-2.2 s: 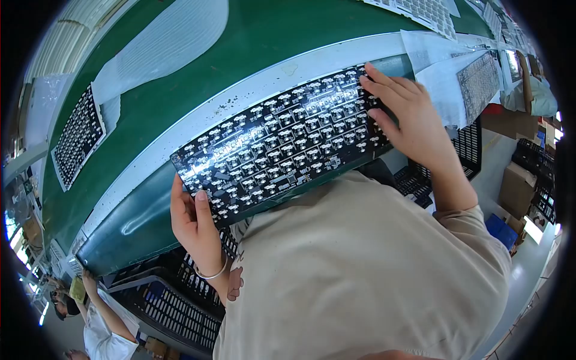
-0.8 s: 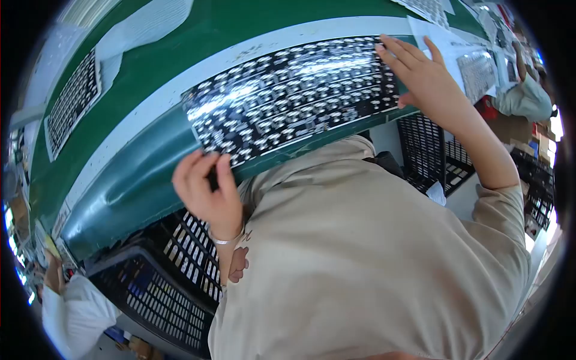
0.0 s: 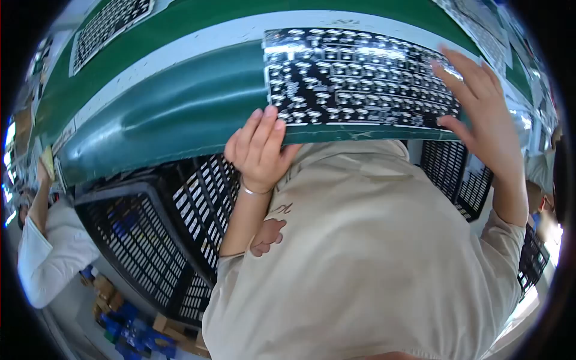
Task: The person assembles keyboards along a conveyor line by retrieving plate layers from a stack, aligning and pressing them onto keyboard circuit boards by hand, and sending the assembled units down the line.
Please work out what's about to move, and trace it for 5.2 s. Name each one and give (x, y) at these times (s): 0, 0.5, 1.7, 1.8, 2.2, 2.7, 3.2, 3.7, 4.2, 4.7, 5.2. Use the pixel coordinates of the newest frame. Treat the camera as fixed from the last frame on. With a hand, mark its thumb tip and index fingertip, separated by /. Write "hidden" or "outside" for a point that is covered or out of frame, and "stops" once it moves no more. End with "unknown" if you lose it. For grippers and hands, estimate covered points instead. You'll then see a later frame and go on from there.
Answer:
black keyboard circuit board: (362, 79) (374, 62) (375, 65) (376, 63) (337, 72) outside outside stops
white keyboard plate: (470, 25) (470, 25) (470, 25) (470, 25) (470, 25) (470, 25) (496, 13) (491, 22) (473, 51) (416, 84) (414, 84)
left hand: (301, 134)/(280, 120) (294, 139)/(278, 123) (268, 67)/(262, 58) (265, 70)/(262, 57) (201, 116)/(194, 93) (109, 9)/outside outside outside (368, 24)/(378, 3) (308, 87)/(278, 48) unknown
right hand: (456, 113)/(437, 65) (337, 134)/(309, 118) outside unknown

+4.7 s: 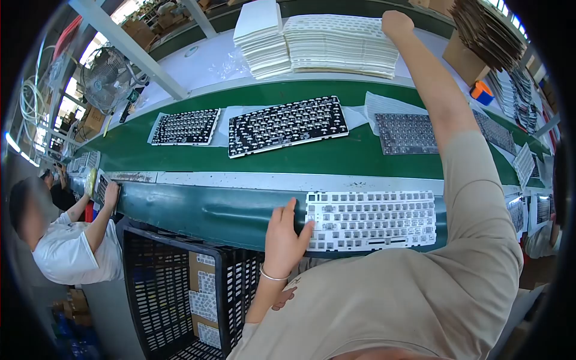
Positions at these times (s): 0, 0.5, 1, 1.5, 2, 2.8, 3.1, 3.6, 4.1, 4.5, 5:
white foam layer with square cutouts: (337, 25) (336, 46) (371, 216) (368, 221) (373, 219) (407, 221) stops
thin white perforated sheet: hidden hidden hidden hidden hidden (257, 27) (259, 29) (265, 29) (270, 23) (271, 26) (275, 22)
left hand: (307, 224)/(296, 202) (264, 131)/(285, 113) (312, 226)/(307, 236) (321, 227)/(313, 235) (358, 225)/(359, 197) (351, 205)/(352, 190) (350, 200)/(349, 190) (354, 199)/(354, 190) (358, 199)/(358, 192) (362, 200)/(361, 193) (365, 201)/(364, 194)
right hand: (388, 20)/(387, 18) outside (444, 211)/(449, 212) (437, 214)/(439, 214) (396, 216)/(400, 194) (285, 33)/(279, 26) (275, 26)/(277, 24) (281, 25)/(283, 24) (284, 25)/(284, 23) (291, 23)/(293, 23) (292, 23)/(294, 23)

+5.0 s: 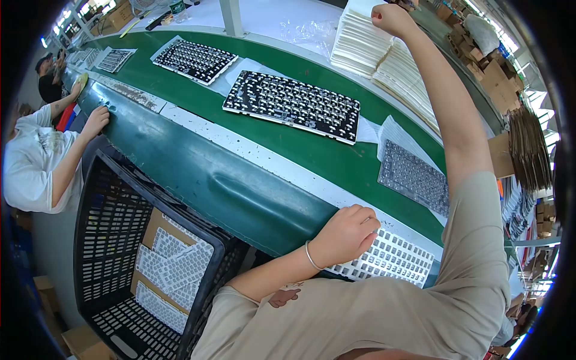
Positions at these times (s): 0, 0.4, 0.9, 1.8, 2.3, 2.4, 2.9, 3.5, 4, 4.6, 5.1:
thin white perforated sheet: (363, 7) (367, 7) (372, 11) (464, 64) (422, 282) (413, 305) (394, 264) stops
left hand: (372, 236)/(376, 229) (374, 237)/(378, 231) (376, 239)/(379, 232) (381, 235)/(387, 219) (395, 277)/(422, 260) (390, 283)/(410, 271) (361, 242)/(365, 231) (366, 240)/(375, 235) (370, 245)/(380, 238) (382, 262)/(392, 254) (345, 273)/(353, 271)
right hand: (378, 19)/(379, 19) (375, 22)/(378, 22) (379, 25)/(381, 26) (489, 82)/(491, 75) (436, 316)/(439, 310) (442, 330)/(443, 326) (433, 275)/(432, 272) (430, 276)/(430, 271) (436, 272)/(440, 265) (434, 268)/(436, 263) (425, 297)/(425, 293)

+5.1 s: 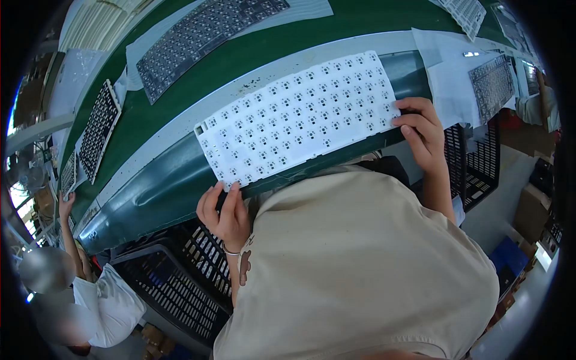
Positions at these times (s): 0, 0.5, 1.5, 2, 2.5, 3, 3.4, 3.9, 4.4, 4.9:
black keyboard circuit board: (203, 34) (203, 34) (66, 160) (287, 141) (299, 128) (299, 120) (297, 119) (299, 120) (266, 128) (251, 122)
left hand: (237, 191)/(234, 186) (172, 86)/(168, 73) unknown
right hand: (404, 124)/(398, 119) (416, 85)/(408, 80) (396, 80)/(391, 48) (391, 101)/(380, 77) (386, 96)/(387, 74) (383, 92)/(385, 70) (383, 93)/(376, 62) (403, 112)/(377, 64) (354, 126)/(305, 91) (263, 181)/(254, 175)

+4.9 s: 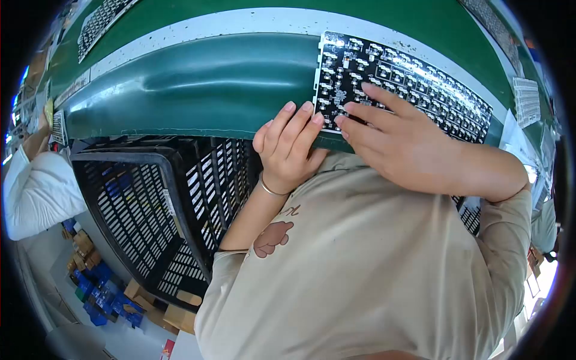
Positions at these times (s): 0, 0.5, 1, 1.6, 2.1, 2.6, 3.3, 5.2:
black keyboard circuit board: (403, 88) (397, 89) (400, 95) (356, 82) outside outside stops
white keyboard plate: (527, 101) (527, 101) (527, 101) (527, 101) (527, 101) (520, 90) (537, 102) (452, 118)
left hand: (322, 137)/(319, 116) (326, 75)/(309, 53) (319, 72)/(310, 56) (224, 79)/(211, 53) outside unknown
right hand: (370, 151)/(360, 138) (360, 58)/(358, 35) (339, 30)/(348, 28) unknown

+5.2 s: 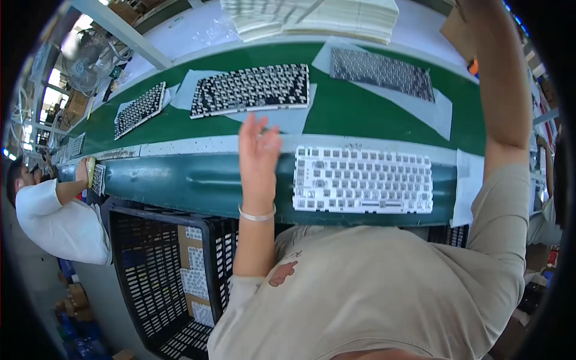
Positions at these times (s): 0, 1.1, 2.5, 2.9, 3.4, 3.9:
white foam layer with square cutouts: (284, 11) (365, 182) (365, 177) stops
left hand: (264, 126)/(253, 107) (301, 189)/(295, 172) (341, 167)/(339, 142) (323, 132)/(322, 123) (327, 130)/(325, 122) (332, 132)/(330, 123)
right hand: outside (429, 187)/(432, 171) (371, 160)/(373, 147) (275, 1)/outside outside outside

